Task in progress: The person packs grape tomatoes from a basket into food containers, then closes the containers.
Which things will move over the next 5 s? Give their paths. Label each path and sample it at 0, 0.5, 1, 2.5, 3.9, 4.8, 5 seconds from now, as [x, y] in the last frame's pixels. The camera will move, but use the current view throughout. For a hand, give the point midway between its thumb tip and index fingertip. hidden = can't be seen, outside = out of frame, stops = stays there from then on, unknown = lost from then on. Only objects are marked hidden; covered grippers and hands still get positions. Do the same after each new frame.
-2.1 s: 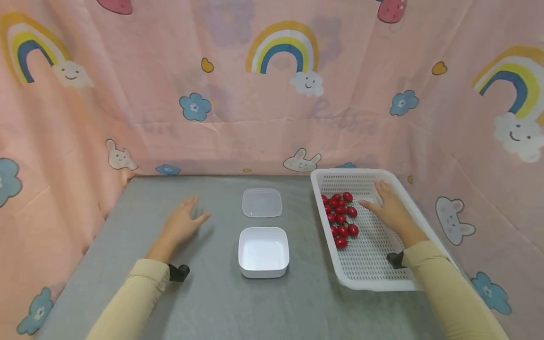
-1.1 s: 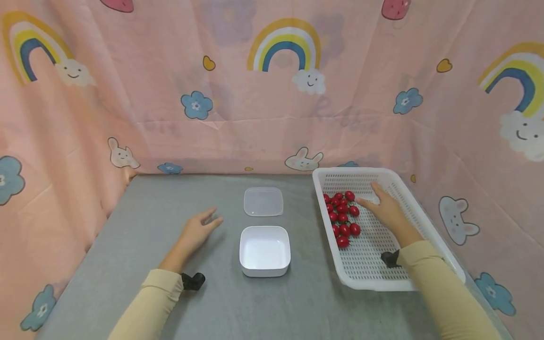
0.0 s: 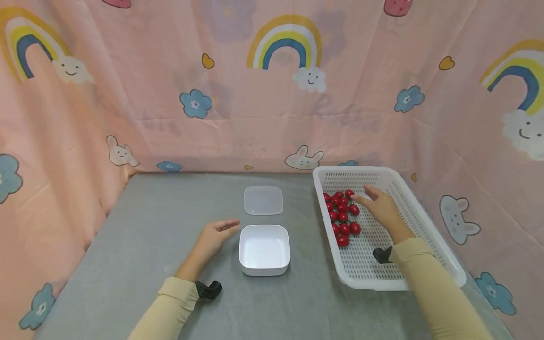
red grape tomato: [354, 210] [354, 210] [354, 210] [354, 211] [329, 192] [280, 213] [273, 217]
right hand: [365, 190] [367, 190] [369, 192] [359, 204] [336, 186] [286, 208] [279, 214]

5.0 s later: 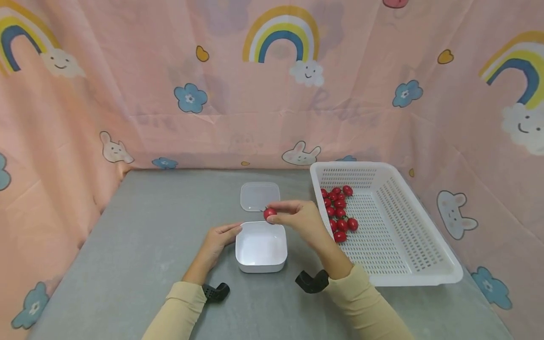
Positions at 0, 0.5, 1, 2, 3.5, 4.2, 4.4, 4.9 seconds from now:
red grape tomato: [269, 214] [255, 232] [249, 237] [248, 239] stops
right hand: [276, 210] [261, 229] [255, 235] [253, 239] [351, 163] [358, 180] [358, 182] [354, 189]

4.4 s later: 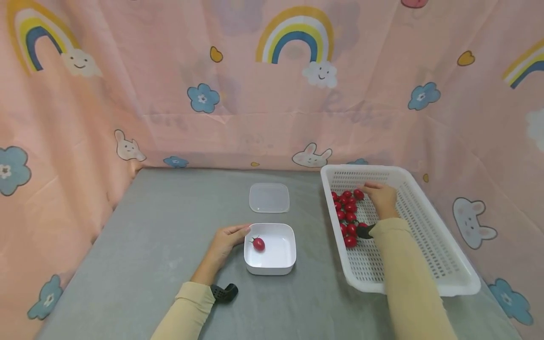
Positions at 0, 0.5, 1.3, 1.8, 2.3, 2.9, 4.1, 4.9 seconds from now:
red grape tomato: [359, 195] [357, 194] [355, 175] [337, 168] [305, 181] [278, 209] [253, 247] [254, 255]
right hand: [370, 186] [365, 193] [364, 174] [348, 164] [315, 178] [288, 207] [261, 247] [262, 244]

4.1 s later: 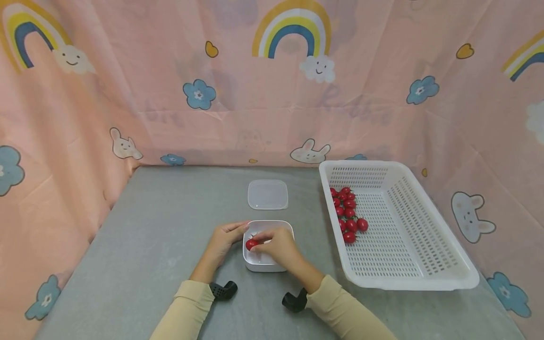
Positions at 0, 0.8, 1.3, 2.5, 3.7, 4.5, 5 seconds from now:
red grape tomato: [333, 193] [333, 193] [333, 193] [333, 193] [334, 192] [336, 169] [325, 167]
right hand: [260, 244] [261, 242] [292, 199] [342, 177] [338, 190] [343, 165] [333, 163]

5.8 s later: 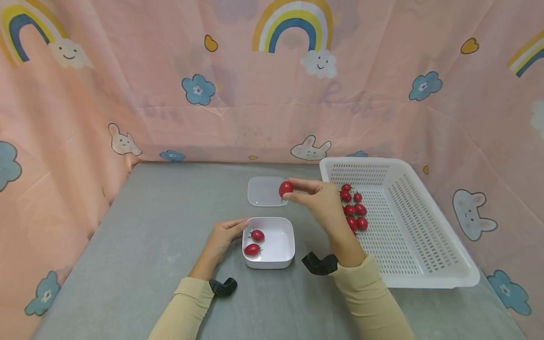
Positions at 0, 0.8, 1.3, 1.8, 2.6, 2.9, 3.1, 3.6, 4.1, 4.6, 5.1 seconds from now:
red grape tomato: [286, 190] [263, 225] [257, 233] [254, 236] [253, 245] stops
right hand: [294, 187] [269, 222] [263, 233] [259, 235] [288, 187] [322, 165] [346, 159] [365, 169] [370, 183] [366, 191] [362, 194]

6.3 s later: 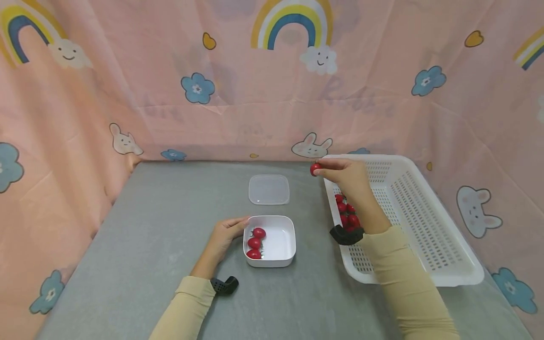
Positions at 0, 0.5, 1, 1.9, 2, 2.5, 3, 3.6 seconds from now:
red grape tomato: [315, 169] [283, 188] [270, 205] [257, 231] [256, 232] stops
right hand: [322, 165] [292, 184] [278, 202] [263, 229] [263, 230] [267, 216] [296, 176] [349, 161]

